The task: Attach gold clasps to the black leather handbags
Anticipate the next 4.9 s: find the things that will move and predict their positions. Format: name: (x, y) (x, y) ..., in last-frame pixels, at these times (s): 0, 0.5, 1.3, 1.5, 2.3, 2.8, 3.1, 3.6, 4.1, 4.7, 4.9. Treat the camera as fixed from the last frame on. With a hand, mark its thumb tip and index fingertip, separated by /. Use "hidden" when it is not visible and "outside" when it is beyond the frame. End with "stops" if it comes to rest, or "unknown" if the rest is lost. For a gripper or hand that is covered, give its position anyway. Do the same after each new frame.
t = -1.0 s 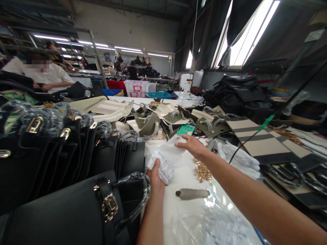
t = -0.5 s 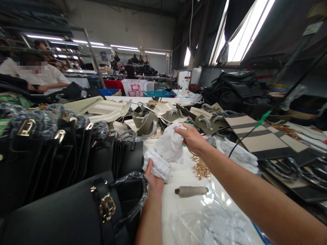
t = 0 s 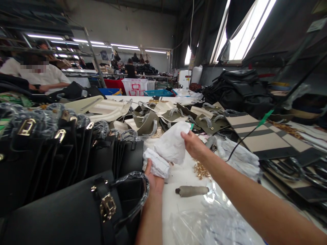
white tissue wrapping for hardware: (168, 149) (169, 152) (174, 145) (174, 145) (174, 145) (171, 152) (170, 148) (168, 156) (168, 157) (172, 149) (173, 148)
left hand: (150, 158)/(151, 151) (152, 159)/(155, 152) (154, 159)/(152, 154) (153, 159)/(152, 154) (149, 160)/(151, 154) (150, 161)/(154, 154) (155, 160)/(156, 154) (162, 161)/(155, 151) (159, 159)/(158, 151) (166, 159)/(161, 154) (162, 157)/(161, 154)
right hand: (182, 132)/(179, 130) (174, 146)/(172, 143) (180, 134)/(180, 132) (180, 132)/(181, 130) (179, 134)/(180, 132) (175, 150)/(174, 147) (176, 148)/(176, 143) (167, 160)/(168, 156) (171, 153)/(170, 147) (176, 142)/(175, 138) (175, 139)/(176, 138)

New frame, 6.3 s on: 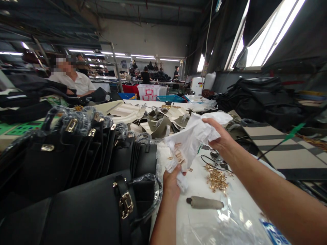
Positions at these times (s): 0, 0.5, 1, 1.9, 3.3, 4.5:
white tissue wrapping for hardware: (188, 140) (194, 158) (190, 168) (187, 147) (196, 146) (200, 168)
left hand: (181, 165)/(177, 161) (180, 165)/(176, 161) (186, 169)/(181, 161) (185, 164)/(181, 163) (178, 165)/(179, 163) (190, 169)/(183, 161)
right hand: (201, 121)/(202, 124) (200, 157)/(202, 150) (190, 162)/(192, 158) (192, 150)/(193, 149) (207, 137)/(206, 135) (199, 158)/(197, 150)

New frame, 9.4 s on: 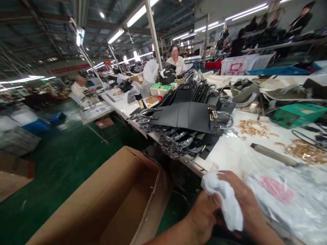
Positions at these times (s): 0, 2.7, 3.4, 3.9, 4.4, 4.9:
clear plastic bag with pink label: (289, 201) (311, 179) outside (303, 176) outside outside
left hand: (216, 192)/(224, 185) (326, 172)/(322, 174) (299, 134)/(294, 143) (273, 134)/(266, 138) (279, 119)/(270, 121) (304, 131)/(285, 133)

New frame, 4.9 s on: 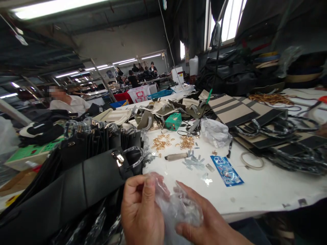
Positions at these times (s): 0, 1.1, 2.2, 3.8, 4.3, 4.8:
clear plastic bag with pink label: (175, 210) (190, 172) (182, 168) hidden hidden hidden
bunch of gold clasp pieces: (162, 142) (162, 142) (160, 143) (155, 138) (158, 138) (160, 139)
left hand: (150, 180)/(147, 183) (203, 167)/(203, 167) (201, 166)/(202, 166) unknown
right hand: (182, 236)/(177, 188) (176, 145)/(174, 145) (168, 144)/(165, 137) (155, 146)/(153, 146) (151, 147)/(152, 148) (161, 134)/(160, 133)

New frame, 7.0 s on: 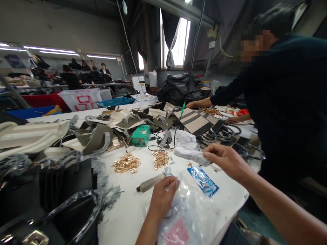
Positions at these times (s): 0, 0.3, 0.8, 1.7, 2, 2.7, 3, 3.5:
clear plastic bag with pink label: (183, 218) (173, 219) stops
small white tissue packet of hardware: (193, 156) (159, 171) (162, 167) (158, 165) (155, 168) (154, 171) (147, 168) (151, 171)
left hand: (176, 180)/(178, 183) (161, 173)/(163, 168) (161, 172)/(160, 167) (150, 176)/(150, 166) (153, 173)/(150, 165) (147, 173)/(150, 165) (150, 173)/(148, 170) (143, 170)/(148, 165)
right hand: (201, 156)/(202, 159) (171, 179)/(170, 178) (163, 159)/(163, 164) (160, 143)/(161, 148) (155, 156)/(158, 141) (156, 146)/(158, 150) (148, 173)/(152, 162) (149, 161)/(150, 162)

